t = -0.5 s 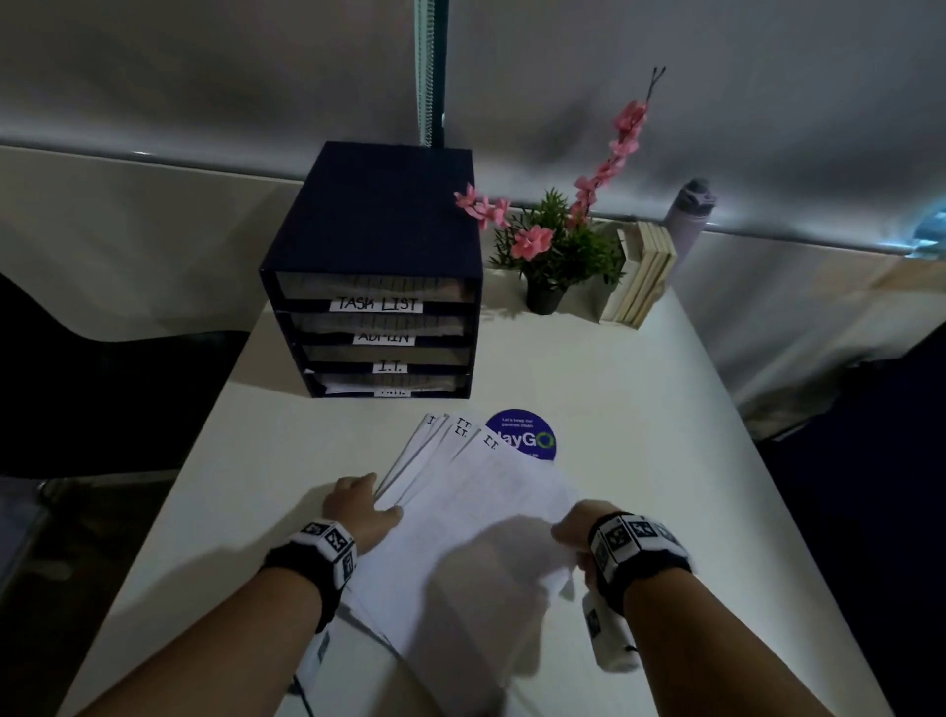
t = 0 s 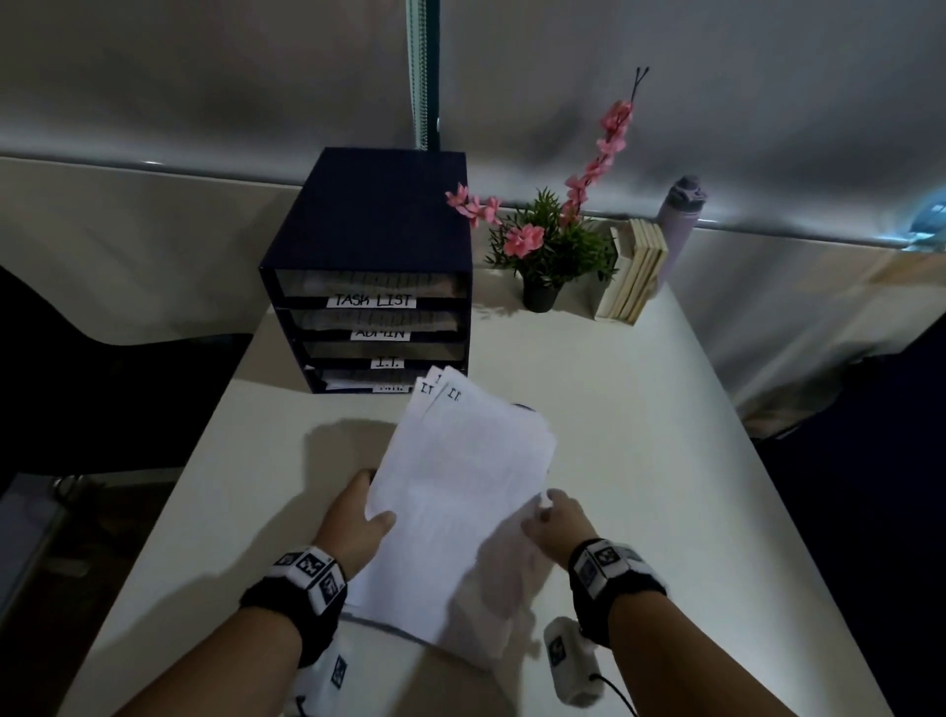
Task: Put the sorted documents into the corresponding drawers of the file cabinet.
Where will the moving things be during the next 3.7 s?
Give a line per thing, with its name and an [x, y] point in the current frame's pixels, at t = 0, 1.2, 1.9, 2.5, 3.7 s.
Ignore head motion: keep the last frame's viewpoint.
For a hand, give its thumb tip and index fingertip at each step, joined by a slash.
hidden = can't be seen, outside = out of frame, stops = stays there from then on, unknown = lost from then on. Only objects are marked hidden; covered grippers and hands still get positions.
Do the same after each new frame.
stack of white papers marked I.T.: [451, 514] [413, 420] [409, 430] [376, 456] [384, 355]
left hand: [390, 510]/[390, 478] [368, 407]/[317, 363] [347, 424]/[342, 400] [336, 494]/[332, 478] [330, 356]/[322, 364]
right hand: [524, 519]/[536, 506] [503, 390]/[495, 347] [470, 420]/[475, 391] [444, 414]/[444, 411] [441, 373]/[434, 357]

